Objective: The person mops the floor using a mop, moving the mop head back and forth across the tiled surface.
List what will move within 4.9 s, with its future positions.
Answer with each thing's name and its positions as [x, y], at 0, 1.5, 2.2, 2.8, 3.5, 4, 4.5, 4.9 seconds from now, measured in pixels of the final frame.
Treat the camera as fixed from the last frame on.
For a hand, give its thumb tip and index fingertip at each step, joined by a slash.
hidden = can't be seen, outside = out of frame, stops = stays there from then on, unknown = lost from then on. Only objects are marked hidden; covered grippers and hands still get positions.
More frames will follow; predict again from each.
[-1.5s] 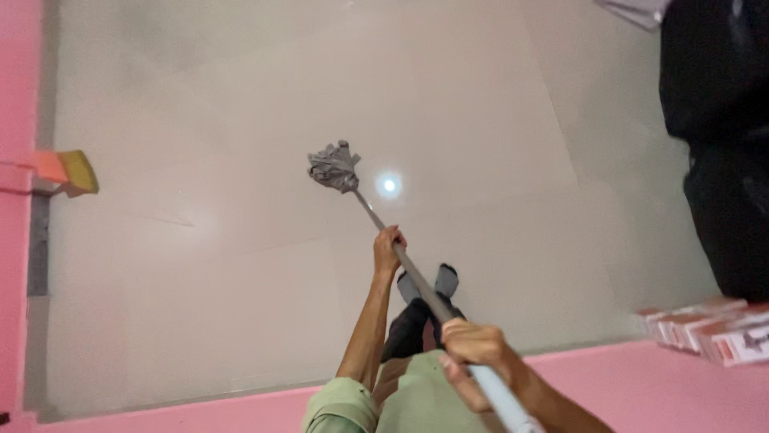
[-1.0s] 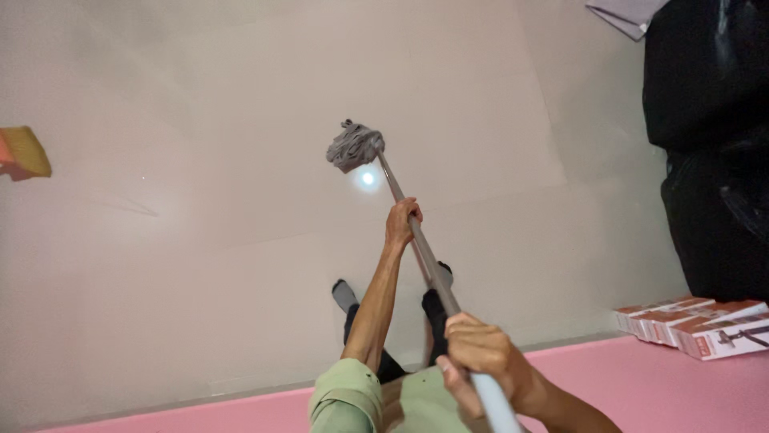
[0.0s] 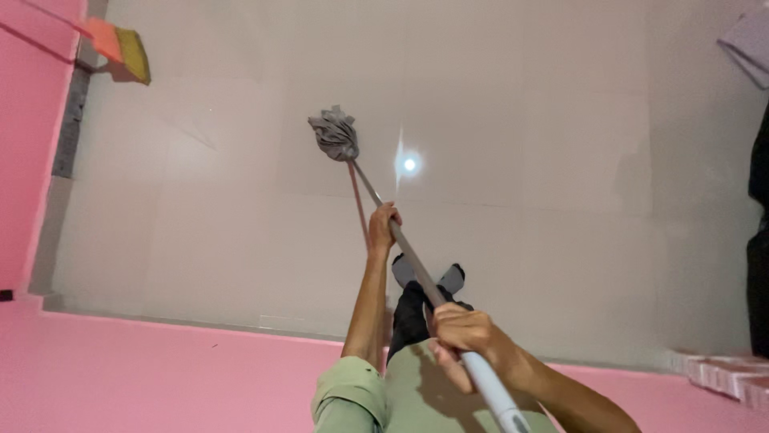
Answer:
grey string mop with long handle: [400, 238] [381, 226] [397, 248] [382, 234] [354, 214] [380, 198] [366, 177] [352, 181]
left hand: [388, 204]/[398, 219] [382, 188]/[388, 201] [396, 216]/[402, 233] [394, 194]/[393, 208] [356, 184]/[367, 194] [387, 175]/[394, 189] [376, 163]/[377, 168] [358, 159]/[360, 168]
right hand: [436, 343]/[461, 353] [370, 344]/[391, 351] [407, 362]/[429, 371] [362, 356]/[386, 374] [343, 319]/[359, 323] [364, 289]/[386, 306] [353, 282]/[371, 301] [336, 273]/[358, 285]

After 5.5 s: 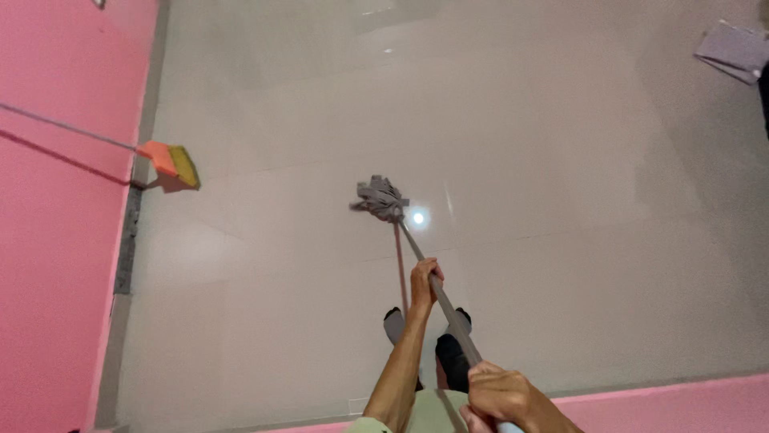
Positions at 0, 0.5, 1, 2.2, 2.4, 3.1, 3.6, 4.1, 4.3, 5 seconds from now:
grey string mop with long handle: [441, 296] [420, 269] [377, 262] [398, 187] [399, 176] [411, 169] [374, 202] [392, 228] [408, 235] [414, 198]
left hand: [437, 269]/[438, 278] [420, 236]/[423, 242] [366, 236]/[368, 243] [387, 196]/[387, 196] [391, 187]/[391, 187] [411, 170]/[417, 178] [370, 200]/[372, 198] [389, 222]/[394, 233] [412, 233]/[415, 244] [420, 191]/[420, 196]
right hand: [463, 399]/[491, 415] [416, 371]/[437, 388] [416, 345]/[435, 358] [459, 198]/[480, 208] [447, 174]/[464, 182] [413, 195]/[435, 203] [407, 253]/[425, 263] [412, 293]/[430, 296] [426, 304]/[444, 300] [412, 271]/[435, 279]

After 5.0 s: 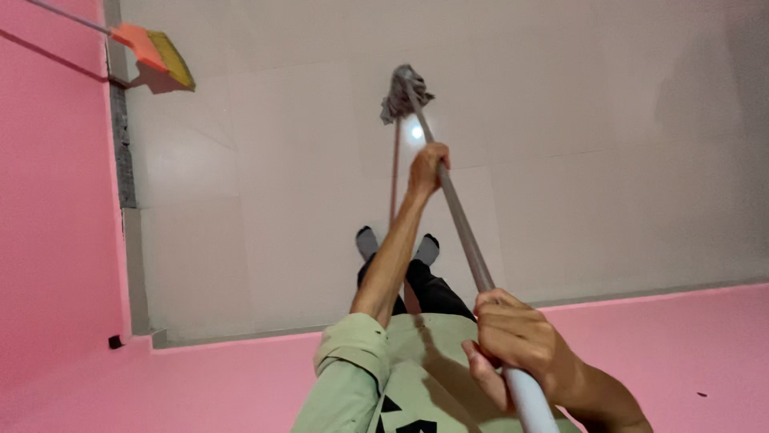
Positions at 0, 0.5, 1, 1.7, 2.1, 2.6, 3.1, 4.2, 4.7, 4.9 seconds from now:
grey string mop with long handle: [449, 190] [396, 216] [406, 218] [398, 201] [340, 195] [344, 184] [331, 178] [355, 203] [322, 182] [299, 193]
left hand: [442, 158]/[442, 163] [393, 178]/[395, 176] [405, 184]/[404, 188] [402, 173]/[402, 173] [340, 174]/[341, 176] [362, 174]/[359, 176] [349, 164]/[350, 163] [372, 186]/[370, 188] [336, 155]/[335, 157] [310, 171]/[311, 174]
right hand: [472, 340]/[504, 361] [417, 382]/[437, 393] [431, 372]/[455, 384] [408, 358]/[435, 384] [349, 300]/[368, 312] [328, 278]/[350, 301] [305, 299]/[324, 321] [359, 311]/[377, 335] [326, 312]/[339, 328] [296, 299]/[319, 312]

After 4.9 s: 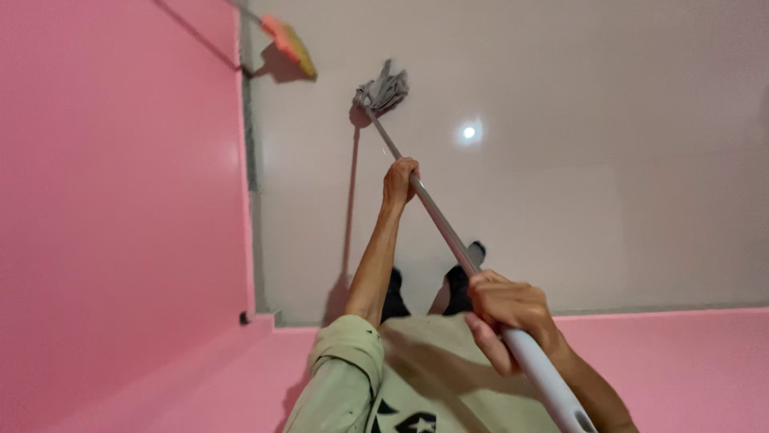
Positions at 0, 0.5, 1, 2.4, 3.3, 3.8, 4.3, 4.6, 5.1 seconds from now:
grey string mop with long handle: [427, 200] [410, 228] [448, 203] [459, 195] [481, 196] [478, 127] [442, 101] [464, 79] outside
left hand: [411, 175]/[412, 178] [412, 206]/[407, 209] [434, 179]/[435, 179] [441, 178]/[439, 179] [457, 189]/[454, 191] [465, 127]/[464, 127] [421, 85]/[425, 99] [440, 92]/[440, 96] [502, 10]/[503, 16]
right hand: [476, 313]/[502, 329] [454, 335]/[481, 348] [511, 327]/[539, 347] [537, 310]/[576, 323] [569, 283]/[605, 294] [513, 214]/[539, 231] [477, 155]/[502, 168] [528, 96]/[557, 107] outside/[627, 3]

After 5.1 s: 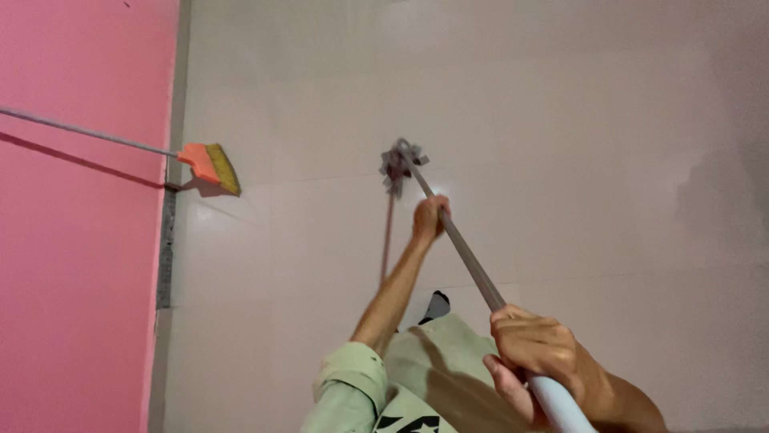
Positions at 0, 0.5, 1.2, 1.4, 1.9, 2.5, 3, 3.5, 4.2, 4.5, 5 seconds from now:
grey string mop with long handle: [454, 235] [411, 158] [437, 4] outside outside outside outside outside outside outside outside
left hand: [446, 209]/[448, 215] [392, 147]/[393, 156] [434, 27]/[430, 32] outside outside outside outside outside outside outside outside
right hand: [492, 356]/[530, 381] [456, 202]/[482, 208] outside outside outside outside outside outside outside outside outside

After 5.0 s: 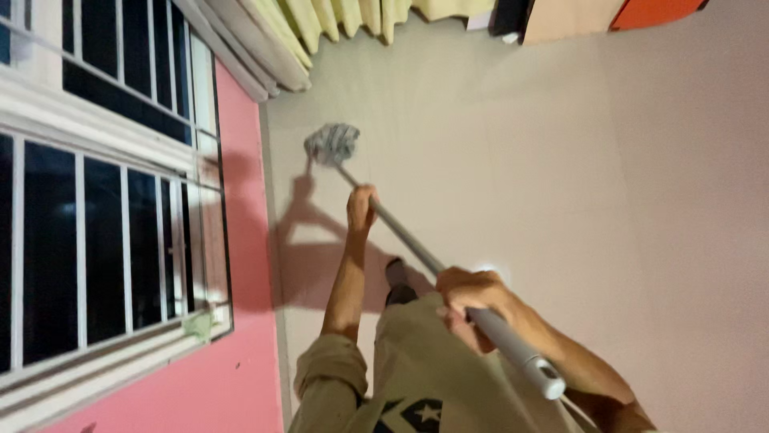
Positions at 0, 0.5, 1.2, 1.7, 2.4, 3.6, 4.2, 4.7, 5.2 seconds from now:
grey string mop with long handle: [393, 224] [438, 233] [381, 214] [358, 265] [308, 273] [321, 257] [312, 249] [324, 248] [376, 225]
left hand: [379, 198]/[373, 203] [430, 206]/[424, 211] [429, 259]/[425, 257] [332, 423]/[337, 392] outside/[281, 422] [200, 406]/[227, 371] outside/[257, 432] [220, 403]/[236, 377] [301, 335]/[309, 323]
right hand: [444, 309]/[477, 315] [491, 326]/[503, 334] [396, 236]/[378, 210] [360, 233]/[373, 233] [324, 236]/[326, 236] [363, 227]/[359, 223] [332, 220]/[328, 215] [349, 225]/[344, 218] [390, 205]/[397, 204]

